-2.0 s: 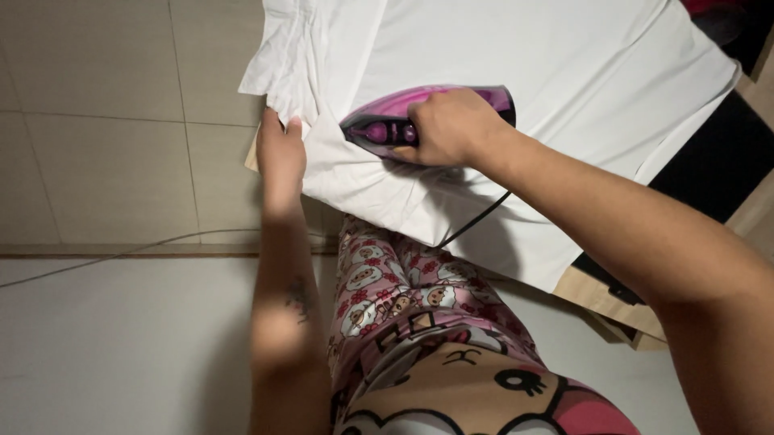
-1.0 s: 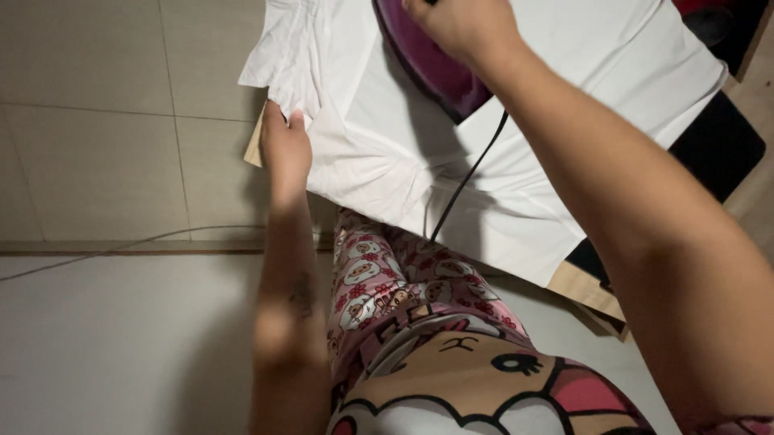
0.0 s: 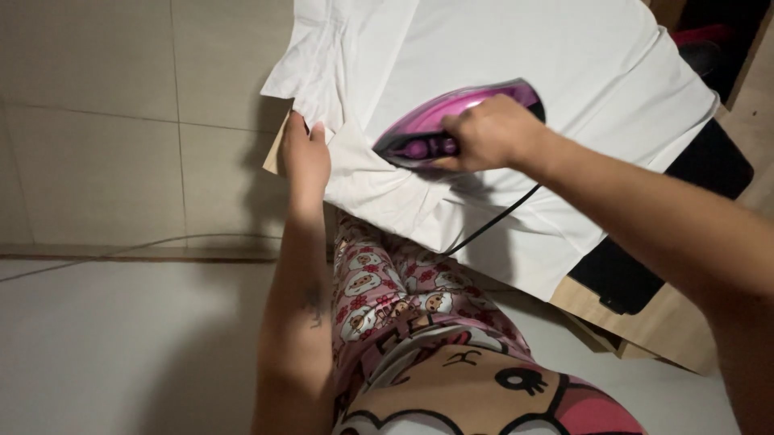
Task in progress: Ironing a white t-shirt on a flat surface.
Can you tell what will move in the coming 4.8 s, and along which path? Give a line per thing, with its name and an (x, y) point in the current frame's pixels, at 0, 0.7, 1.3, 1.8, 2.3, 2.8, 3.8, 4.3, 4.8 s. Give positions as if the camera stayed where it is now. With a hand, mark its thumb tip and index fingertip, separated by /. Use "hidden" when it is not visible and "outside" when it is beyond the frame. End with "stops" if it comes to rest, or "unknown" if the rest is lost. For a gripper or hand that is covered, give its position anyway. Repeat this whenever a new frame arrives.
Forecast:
purple steam iron: (460, 124) (468, 101) (451, 125) (441, 133) (497, 45) (508, 34) (431, 136) (456, 150) (447, 144)
right hand: (433, 166)/(462, 140) (446, 114)/(480, 98) (424, 136)/(459, 132) (402, 153)/(447, 143) (463, 6)/(481, 4) outside/(478, 5) (400, 154)/(433, 141) (428, 173)/(463, 158) (421, 163)/(454, 151)

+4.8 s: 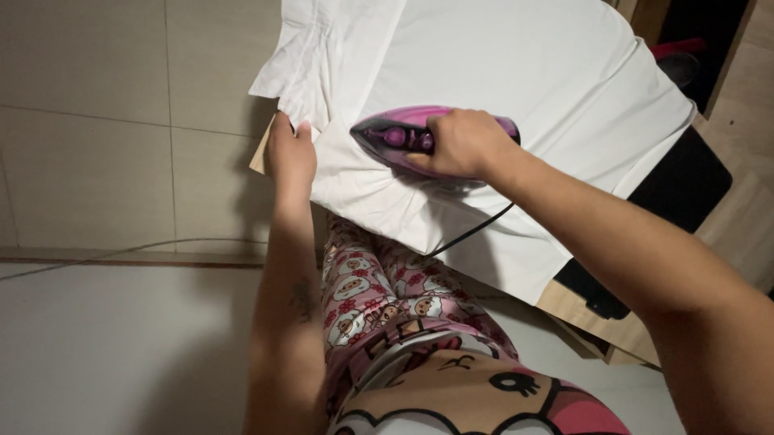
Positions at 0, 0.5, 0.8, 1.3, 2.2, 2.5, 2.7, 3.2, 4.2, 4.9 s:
purple steam iron: (435, 143) (444, 92) (460, 60) (438, 106) (455, 105) (453, 121) (463, 106) (491, 51) outside (730, 242)
white shirt: (481, 133) (483, 137) (484, 136) (481, 131) (482, 138) (480, 140) (483, 143) (486, 143) (498, 133) (531, 137)
left hand: (305, 124)/(293, 119) (307, 121)/(292, 112) (306, 120)/(291, 112) (303, 120)/(293, 120) (303, 124)/(289, 119) (299, 124)/(284, 113) (300, 125)/(286, 115) (300, 129)/(287, 116) (385, 129)/(376, 121) (440, 164)/(425, 141)
right hand: (411, 161)/(442, 149) (430, 103)/(468, 91) (445, 65)/(484, 54) (406, 141)/(443, 133) (405, 147)/(454, 136) (394, 155)/(439, 147) (402, 133)/(437, 127) (439, 33)/(460, 19) (650, 225)/(687, 217) (635, 237)/(658, 243)

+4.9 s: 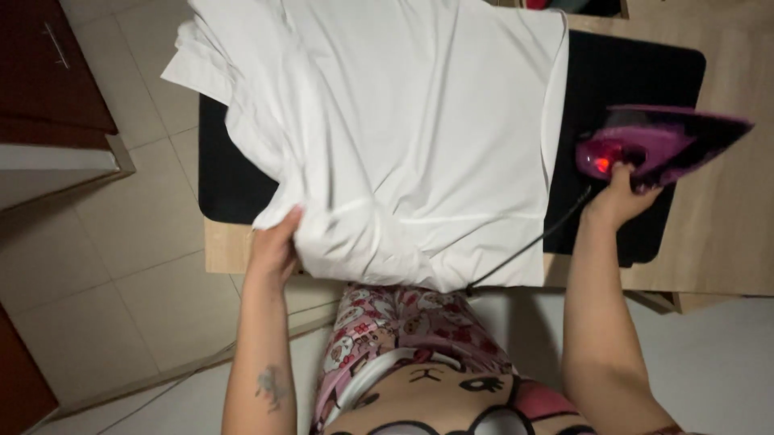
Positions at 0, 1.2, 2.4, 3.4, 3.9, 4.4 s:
purple steam iron: (653, 143) (651, 180) (651, 180) (651, 180) (651, 180) (662, 199)
white shirt: (393, 139) (401, 134) (441, 148) (404, 159) (394, 148) (380, 147)
left hand: (304, 209)/(302, 190) (281, 182)/(286, 169) (273, 186)/(280, 165) (244, 180)/(235, 166) (242, 181)/(229, 166) (236, 179)/(228, 162)
right hand: (617, 161)/(651, 154) (265, 63)/(309, 53) (343, 236)/(349, 194) (455, 157)/(462, 152) (554, 205)/(581, 217) (624, 205)/(637, 206)

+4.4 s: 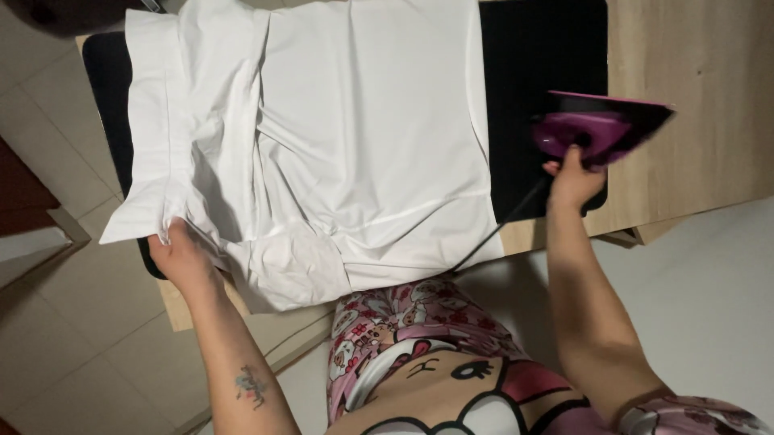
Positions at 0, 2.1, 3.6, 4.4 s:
purple steam iron: (596, 130) (669, 119) stops
white shirt: (317, 151) (328, 147) (408, 138) (393, 132)
left hand: (176, 221)/(167, 207) (181, 208)/(178, 201) (220, 229)/(199, 227) (168, 124)/(161, 116)
right hand: (575, 144)/(589, 141) (445, 138)/(470, 135) (278, 203)/(268, 196) (352, 105)/(371, 70)

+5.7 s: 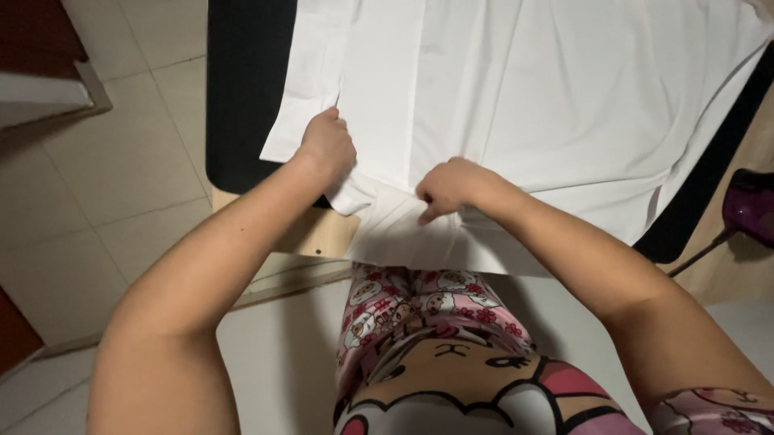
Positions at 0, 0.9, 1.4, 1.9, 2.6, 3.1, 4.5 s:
white shirt: (508, 121) (510, 118) (504, 120) (502, 113) (499, 101) (499, 111) (492, 104)
left hand: (341, 164)/(337, 162) (354, 172)/(346, 178) (335, 147)/(336, 149) unknown
right hand: (419, 223)/(435, 211) (419, 192)/(404, 189) (447, 162)/(448, 175) (362, 108)/(349, 65) (362, 116)/(354, 72) (347, 142)/(327, 109) (339, 167)/(330, 152)

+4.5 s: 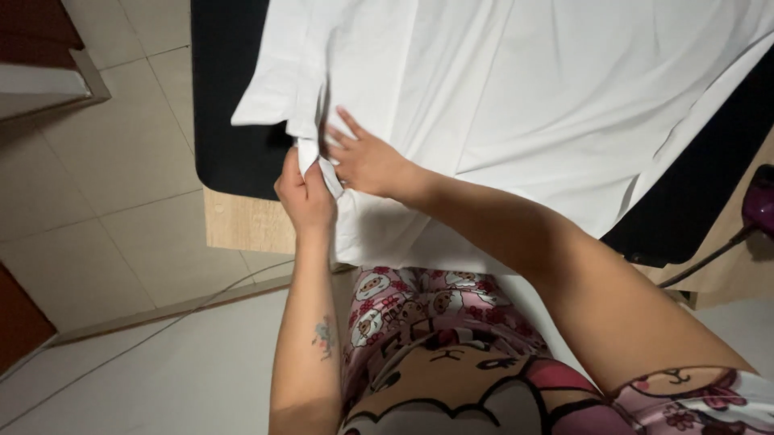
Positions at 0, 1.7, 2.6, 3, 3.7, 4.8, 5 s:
white shirt: (502, 121) (507, 124) (519, 130) (518, 127) (511, 125) (505, 127) (514, 127)
left hand: (305, 156)/(308, 145) (384, 86)/(350, 45) (365, 251)/(387, 237) (425, 183)/(434, 180) (366, 188)/(368, 164) (313, 210)/(324, 188) (316, 216)/(317, 192)
right hand: (338, 185)/(328, 168) (505, 211)/(500, 203) (471, 230)/(462, 211) (456, 258)/(450, 211) (574, 158)/(598, 138) (353, 152)/(335, 146) (354, 179)/(328, 171)

